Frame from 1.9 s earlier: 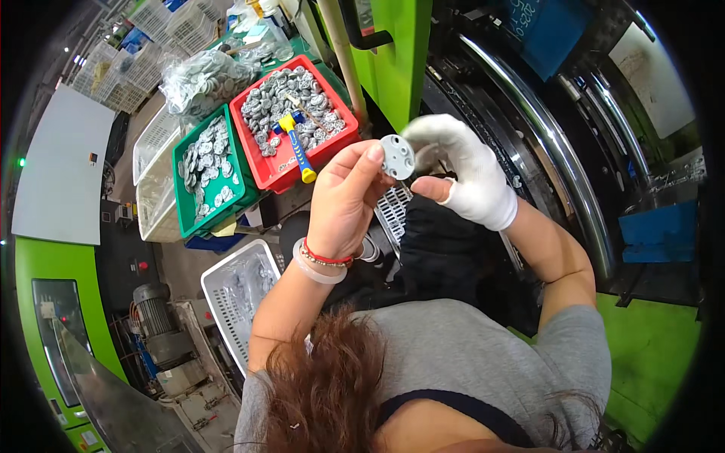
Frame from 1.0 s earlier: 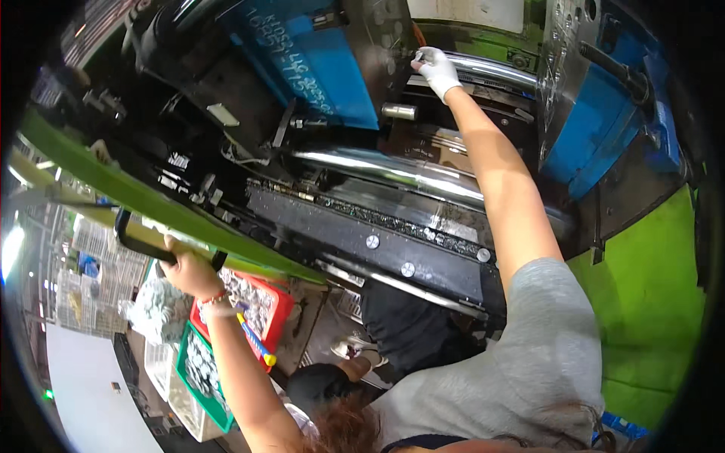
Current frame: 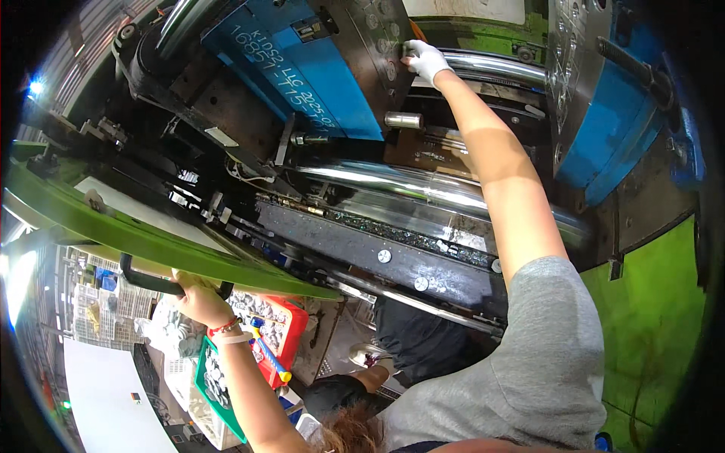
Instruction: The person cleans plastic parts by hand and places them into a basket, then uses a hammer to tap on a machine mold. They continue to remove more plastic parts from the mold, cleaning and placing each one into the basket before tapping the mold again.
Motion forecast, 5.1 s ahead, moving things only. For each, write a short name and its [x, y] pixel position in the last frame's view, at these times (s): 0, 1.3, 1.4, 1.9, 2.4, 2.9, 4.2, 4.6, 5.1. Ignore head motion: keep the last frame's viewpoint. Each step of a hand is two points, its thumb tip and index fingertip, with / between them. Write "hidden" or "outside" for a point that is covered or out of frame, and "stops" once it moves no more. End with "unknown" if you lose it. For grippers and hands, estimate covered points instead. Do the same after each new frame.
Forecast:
blue and yellow mallet: [267, 351] [267, 351] [267, 351] [262, 346] [442, 75] [468, 77] [392, 78] [453, 92] [456, 72]
left hand: [178, 271]/[188, 271] [290, 372]/[294, 370] [277, 373]/[300, 367] [347, 379]/[337, 371] [245, 340]/[226, 326] [154, 257]/[163, 255] [156, 257]/[165, 257] [157, 256]/[168, 254] [154, 259]/[161, 256]
right hand: [401, 58]/[405, 46] [382, 126]/[376, 109] [328, 245]/[326, 232] [322, 395]/[316, 370] [456, 96]/[428, 123] [459, 114]/[404, 117] [405, 106]/[370, 126] [418, 110]/[378, 121] [434, 100]/[388, 99]

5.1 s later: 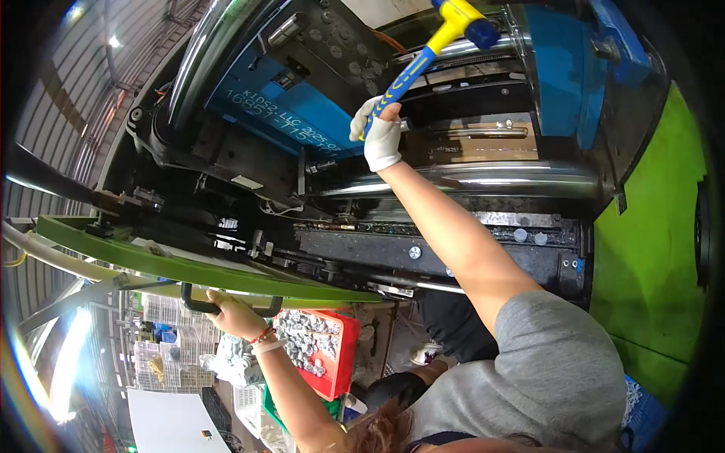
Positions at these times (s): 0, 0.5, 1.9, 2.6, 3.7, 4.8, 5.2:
blue and yellow mallet: [412, 72] [467, 107] [400, 99] [377, 54] [418, 64] [435, 81] [412, 83]
right hand: [399, 105]/[366, 116] [428, 131]/[392, 128] [406, 116]/[391, 144] [389, 65]/[375, 92] [414, 80]/[386, 101] [420, 101]/[395, 119] [411, 101]/[390, 126]

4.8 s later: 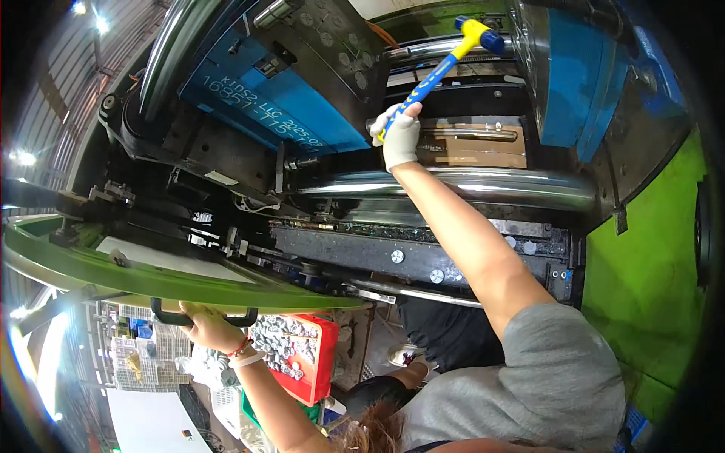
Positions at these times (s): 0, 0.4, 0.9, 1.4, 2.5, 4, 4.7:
blue and yellow mallet: [433, 79] [408, 80] [418, 97] [364, 360] [345, 437] [310, 370] [310, 370]
green sliding machine door with black handle: [187, 279] [187, 279] [187, 279] [196, 287] [420, 178] [576, 137] [576, 137]
grey branched plastic runner: hidden hidden hidden hidden hidden [433, 251] [474, 288]
left hand: [182, 304]/[187, 298] [183, 303]/[192, 302] [183, 303]/[185, 297] [217, 264]/[219, 261] [426, 397]/[422, 388] [412, 436]/[418, 430] [398, 433]/[400, 432]
right hand: [414, 99]/[385, 117] [405, 98]/[380, 124] [416, 110]/[389, 129] [412, 368]/[388, 385] [399, 435]/[396, 433] [458, 273]/[462, 262] [484, 291]/[486, 283]

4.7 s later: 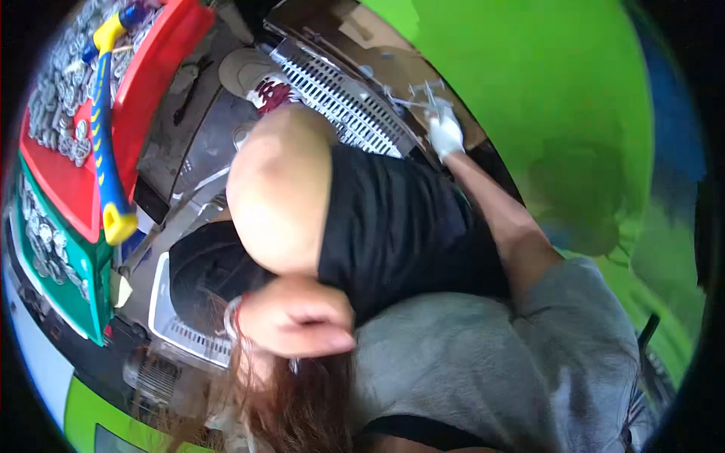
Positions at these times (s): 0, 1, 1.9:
left hand: [345, 348]/[332, 338] [200, 173]/[214, 184] [229, 191]/[240, 166]
right hand: [431, 112]/[433, 106] [478, 224]/[475, 218] [393, 63]/[396, 66]

